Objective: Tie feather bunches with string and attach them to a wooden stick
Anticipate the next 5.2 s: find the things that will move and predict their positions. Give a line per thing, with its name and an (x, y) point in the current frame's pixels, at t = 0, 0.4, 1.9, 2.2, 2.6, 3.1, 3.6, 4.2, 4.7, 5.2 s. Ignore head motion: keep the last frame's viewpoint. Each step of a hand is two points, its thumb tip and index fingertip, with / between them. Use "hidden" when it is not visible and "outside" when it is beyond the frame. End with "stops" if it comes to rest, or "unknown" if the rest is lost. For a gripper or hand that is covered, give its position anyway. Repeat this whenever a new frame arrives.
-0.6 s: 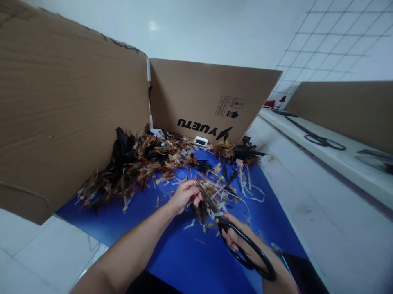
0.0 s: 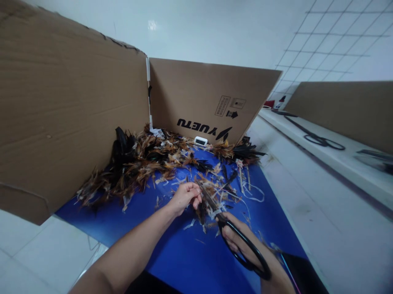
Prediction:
large black-handled scissors: (228, 228) (240, 222) hidden (255, 224) stops
brown feather bunch: (203, 201) (205, 200) (204, 194) (205, 198) (201, 194) (196, 185) (197, 181) (207, 187) stops
wooden stick with feather head: (228, 152) (228, 152) (228, 152) (228, 152) (228, 152) (228, 152) (228, 152) (228, 152) (228, 149) (239, 147)
left hand: (203, 189)/(200, 193) (201, 187)/(202, 188) (199, 204)/(209, 200) (207, 212)/(216, 198) (209, 212)/(217, 198) (195, 191)/(200, 175) (192, 187)/(196, 171) (199, 192)/(206, 183) unknown
right hand: (244, 233)/(225, 218) (240, 226)/(234, 206) unknown

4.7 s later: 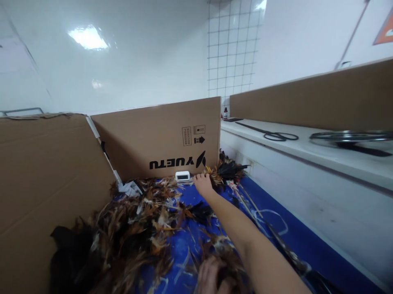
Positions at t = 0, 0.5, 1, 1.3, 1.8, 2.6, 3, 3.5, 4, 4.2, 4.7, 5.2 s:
brown feather bunch: (225, 266) (223, 259) (229, 278) outside stops
wooden stick with feather head: (214, 176) (223, 170) (225, 167) (225, 192) (207, 230) (179, 236) (173, 235) (175, 237) (183, 235) (183, 233) (183, 232) (185, 235)
right hand: (194, 183)/(194, 177) (204, 172)/(202, 170) (217, 189)/(210, 183) (234, 242)/(220, 236) (245, 281)/(222, 264) outside outside (233, 248)/(225, 244) (262, 254)/(252, 249) (264, 246)/(259, 246) (260, 272)/(256, 273) outside

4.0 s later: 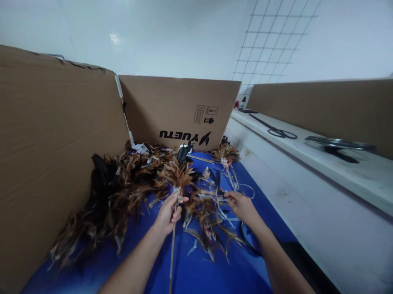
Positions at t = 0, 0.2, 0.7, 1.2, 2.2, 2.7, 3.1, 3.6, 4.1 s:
brown feather bunch: (201, 208) (201, 208) (201, 208) (201, 208) (199, 208) (201, 204) (213, 201) (201, 199) (196, 197)
wooden stick with feather head: (179, 181) (179, 180) (179, 180) (180, 182) (178, 182) (179, 183) (184, 186) (187, 189) (191, 192)
right hand: (229, 199)/(223, 197) (232, 197)/(228, 197) (223, 206)/(221, 206) (197, 229)/(192, 229) (188, 216)/(192, 219) (203, 210)/(204, 215) (213, 207)/(217, 209) (199, 204)/(200, 205) (190, 206)/(192, 210)

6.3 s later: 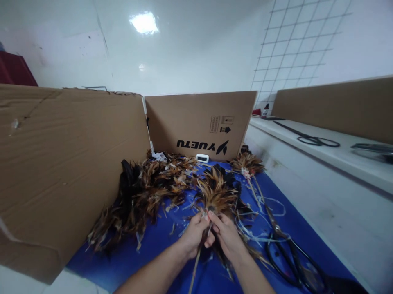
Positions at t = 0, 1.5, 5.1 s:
brown feather bunch: (215, 203) (215, 210) hidden
wooden stick with feather head: (214, 200) (214, 209) hidden
left hand: (211, 213)/(214, 220) (207, 216)/(210, 229) unknown

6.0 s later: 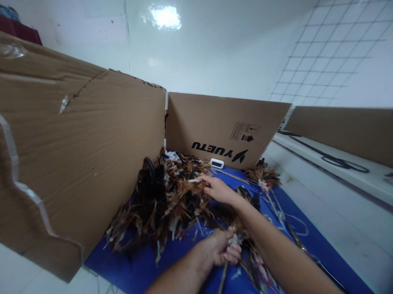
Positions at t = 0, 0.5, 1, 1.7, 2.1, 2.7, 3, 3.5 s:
wooden stick with feather head: (241, 220) (240, 219) (240, 218) (246, 217) (246, 218) (241, 219) (243, 218) (257, 220)
small brown feather tuft: (193, 185) (174, 197) (191, 189) (243, 223) (242, 224) hidden hidden hidden
right hand: (206, 190)/(195, 182) (170, 209)/(170, 209) (202, 191)/(192, 191) (248, 236)/(239, 239) (247, 234)/(240, 240) (264, 228)/(258, 222) (258, 243)/(257, 249) (257, 231)/(246, 234)

